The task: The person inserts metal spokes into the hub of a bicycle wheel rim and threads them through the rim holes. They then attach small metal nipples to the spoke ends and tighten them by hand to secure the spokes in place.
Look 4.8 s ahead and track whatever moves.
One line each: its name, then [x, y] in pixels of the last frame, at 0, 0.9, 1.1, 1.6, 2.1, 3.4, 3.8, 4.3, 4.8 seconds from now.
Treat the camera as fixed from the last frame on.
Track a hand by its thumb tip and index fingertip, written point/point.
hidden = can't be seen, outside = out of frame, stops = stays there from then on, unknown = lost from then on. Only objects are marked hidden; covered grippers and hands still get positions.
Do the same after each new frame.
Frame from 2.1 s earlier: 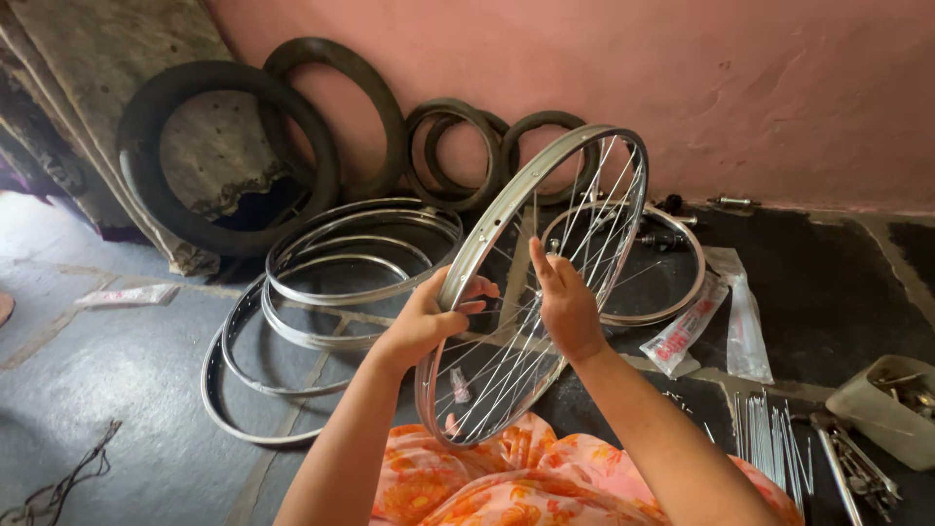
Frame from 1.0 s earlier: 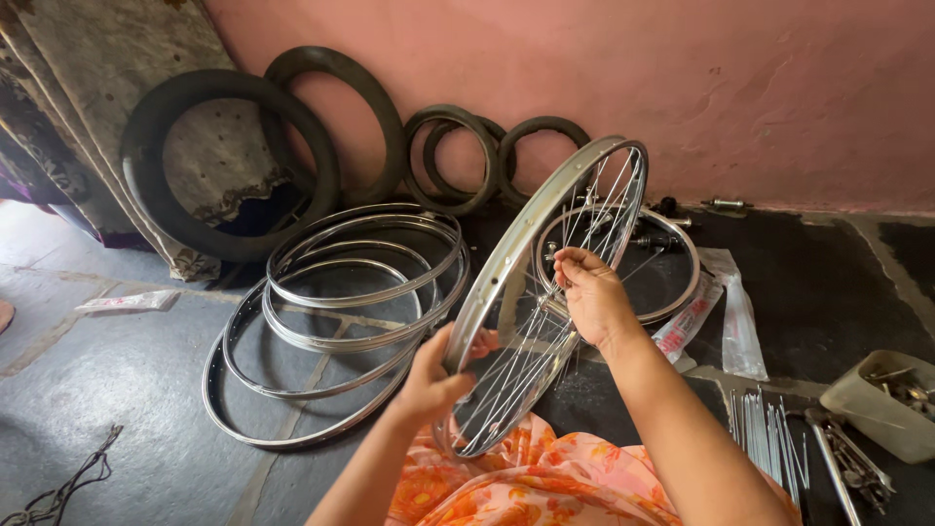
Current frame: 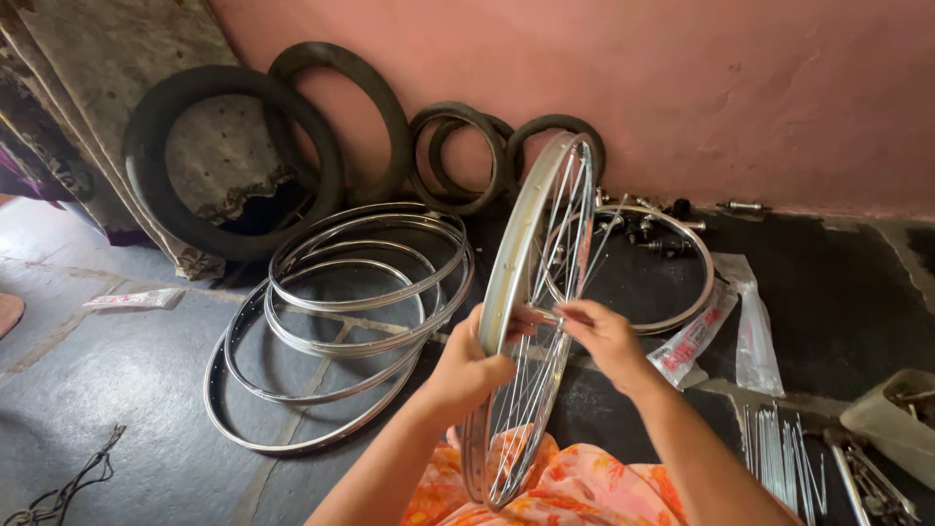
spoked silver bicycle wheel: [532, 317] [548, 307] [548, 309] [550, 312] [576, 309] [591, 329] stops
thin metal spoke: [593, 263] [626, 263] [622, 262] [626, 267] hidden hidden hidden hidden hidden
small metal spoke nipple: hidden hidden hidden hidden hidden hidden [686, 403] [663, 387] [639, 371]
left hand: [506, 363]/[527, 313] [490, 406]/[526, 340] [494, 406]/[526, 343] [499, 413]/[531, 345] [589, 369]/[595, 306] [622, 365]/[627, 368] [638, 367]/[647, 363] stops
right hand: [571, 325]/[564, 313] [651, 397]/[658, 397] [652, 395]/[661, 395] [657, 400]/[659, 405] [638, 452]/[633, 444] [626, 515]/[621, 510] [708, 414]/[704, 394] [656, 384]/[652, 364] [647, 377]/[653, 364]

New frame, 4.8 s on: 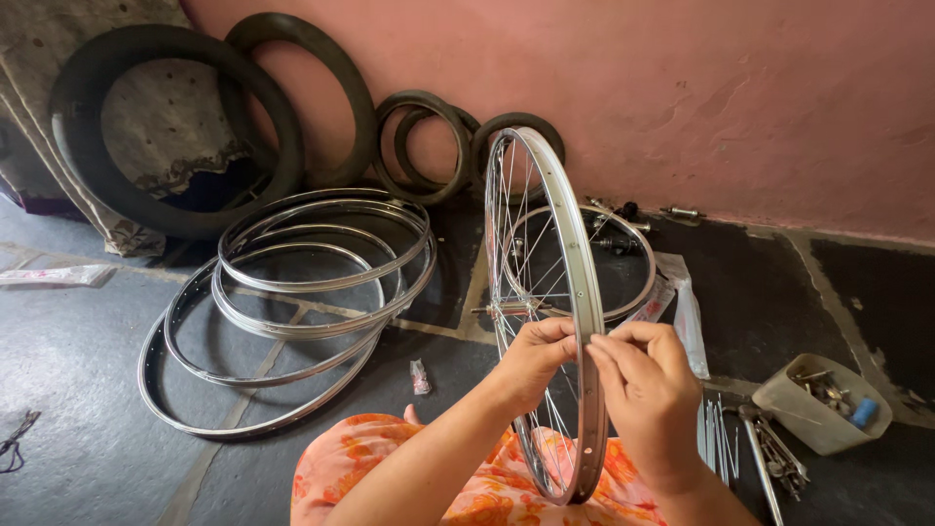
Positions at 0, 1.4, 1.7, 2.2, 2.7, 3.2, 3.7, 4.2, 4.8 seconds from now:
right hand: [595, 349]/[601, 337] [607, 350]/[605, 336] [599, 353]/[600, 336] [583, 356]/[581, 340] [599, 351]/[598, 337] [594, 349]/[594, 335] [592, 348]/[591, 334] [591, 344]/[593, 334] [673, 337]/[663, 327]

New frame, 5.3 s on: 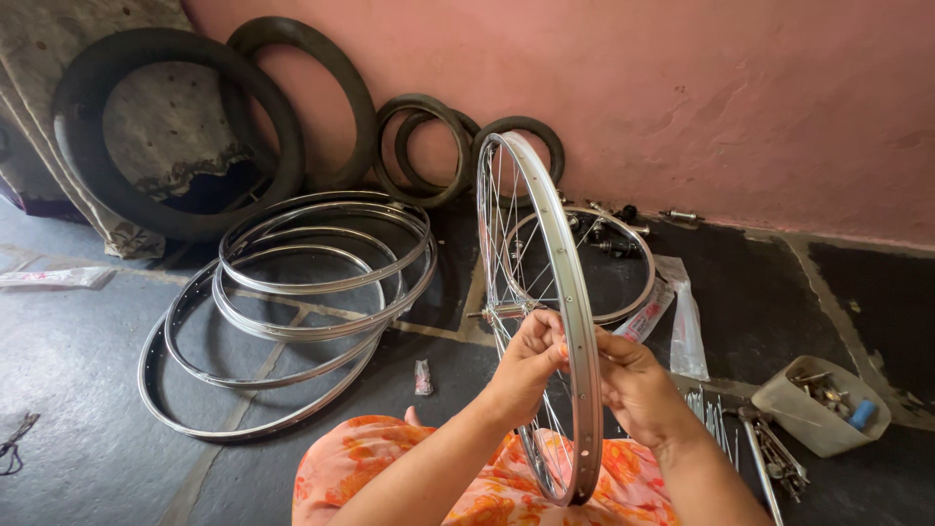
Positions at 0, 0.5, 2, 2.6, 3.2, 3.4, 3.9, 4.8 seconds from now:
small red and blue sticker: hidden hidden [682, 354] [699, 357] [703, 352] [679, 351] [630, 393] hidden
left hand: [566, 346]/[560, 331] [570, 356]/[562, 344] [582, 384]/[583, 394] [583, 386]/[585, 395] [582, 386]/[585, 394] [584, 386]/[585, 394] [586, 385]/[587, 394] [588, 385]/[593, 392]
right hand: [587, 356]/[571, 339] [585, 354]/[584, 349] [707, 378]/[682, 368] [728, 353]/[712, 350] [717, 359]/[709, 358] [754, 354]/[694, 350] [655, 409]/[637, 395] [630, 420]/[619, 398]

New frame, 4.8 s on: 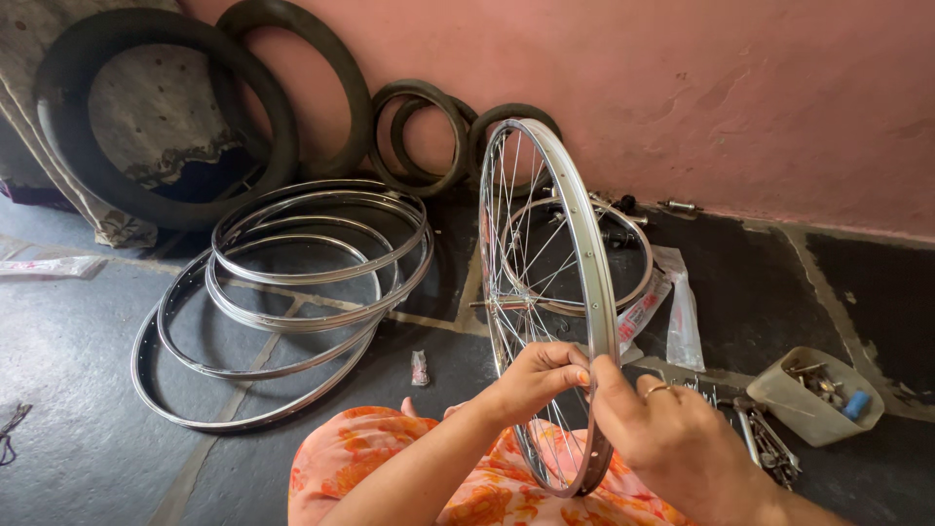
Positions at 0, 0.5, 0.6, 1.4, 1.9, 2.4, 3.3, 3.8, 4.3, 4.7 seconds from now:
left hand: [585, 374]/[590, 381] [586, 374]/[590, 382] [585, 373]/[589, 380] [579, 373]/[584, 380] [576, 371]/[578, 376] [582, 354]/[590, 357] [582, 351]/[588, 354] stops
right hand: [627, 409]/[616, 387] [612, 388]/[609, 346] [605, 380]/[613, 330] [612, 413]/[599, 374] [693, 411]/[686, 394] [634, 447]/[624, 427] [626, 382]/[660, 362] [593, 357]/[611, 346] [594, 361]/[614, 368] [596, 361]/[608, 367]

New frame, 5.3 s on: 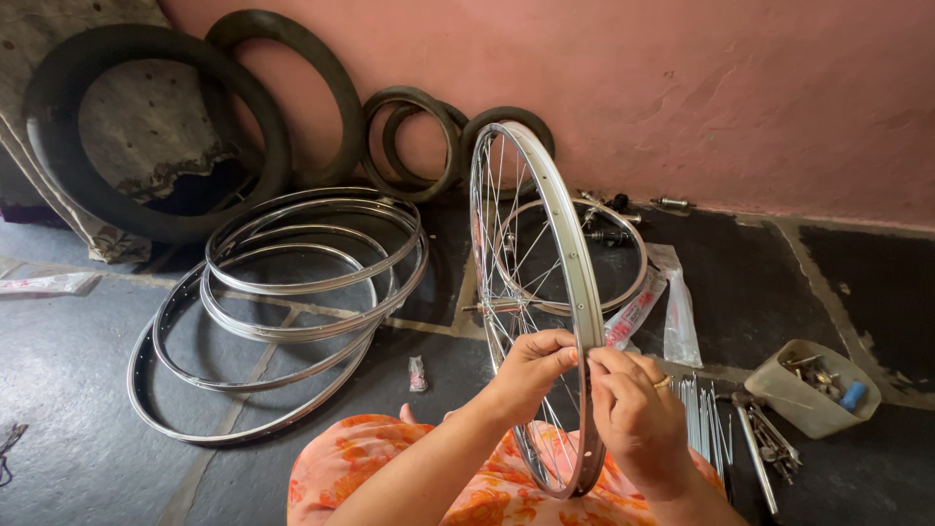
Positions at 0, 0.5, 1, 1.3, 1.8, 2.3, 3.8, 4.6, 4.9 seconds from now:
left hand: [578, 353]/[588, 354] [574, 354]/[584, 355] [575, 353]/[583, 353] [569, 359]/[575, 351] [576, 357]/[596, 352] [572, 365]/[582, 356] [577, 369]/[581, 369] stops
right hand: [590, 364]/[609, 372] [587, 363]/[605, 375] [587, 370]/[597, 374] [578, 391]/[586, 388] [617, 401]/[600, 383] [616, 406]/[589, 382] [591, 402]/[591, 385] [606, 411]/[608, 395] [594, 410]/[589, 394]

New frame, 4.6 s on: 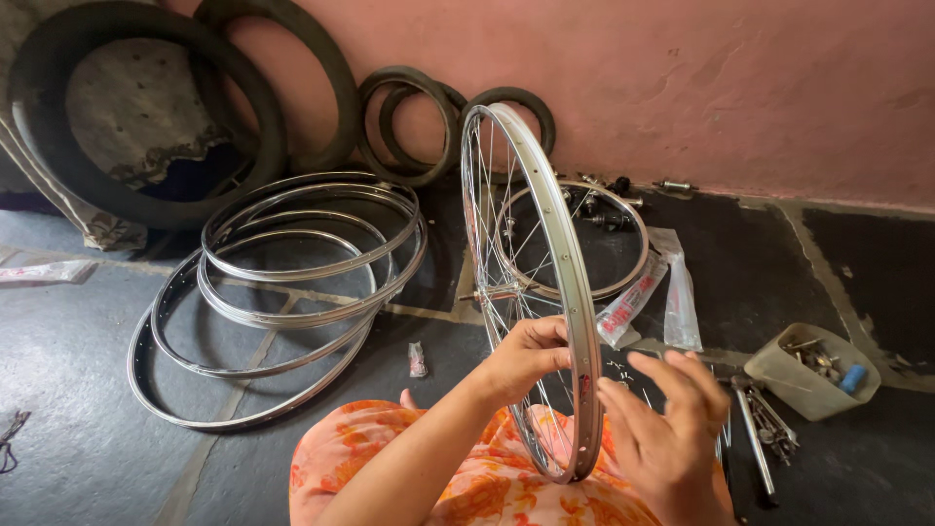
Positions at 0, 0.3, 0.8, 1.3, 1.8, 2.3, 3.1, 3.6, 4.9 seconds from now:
left hand: [575, 360]/[578, 355] [576, 359]/[579, 353] [576, 357]/[579, 354] [580, 350]/[597, 350] [578, 357]/[590, 352] [577, 354]/[593, 355] [577, 353]/[591, 353] [571, 355]/[579, 350] [567, 344]/[569, 347]
right hand: [606, 396]/[609, 381] [594, 396]/[589, 379] [610, 406]/[589, 376] [614, 396]/[602, 381] [589, 385]/[592, 377] [726, 385]/[729, 377] [601, 373]/[620, 360] [590, 382]/[573, 353] [598, 393]/[613, 370]

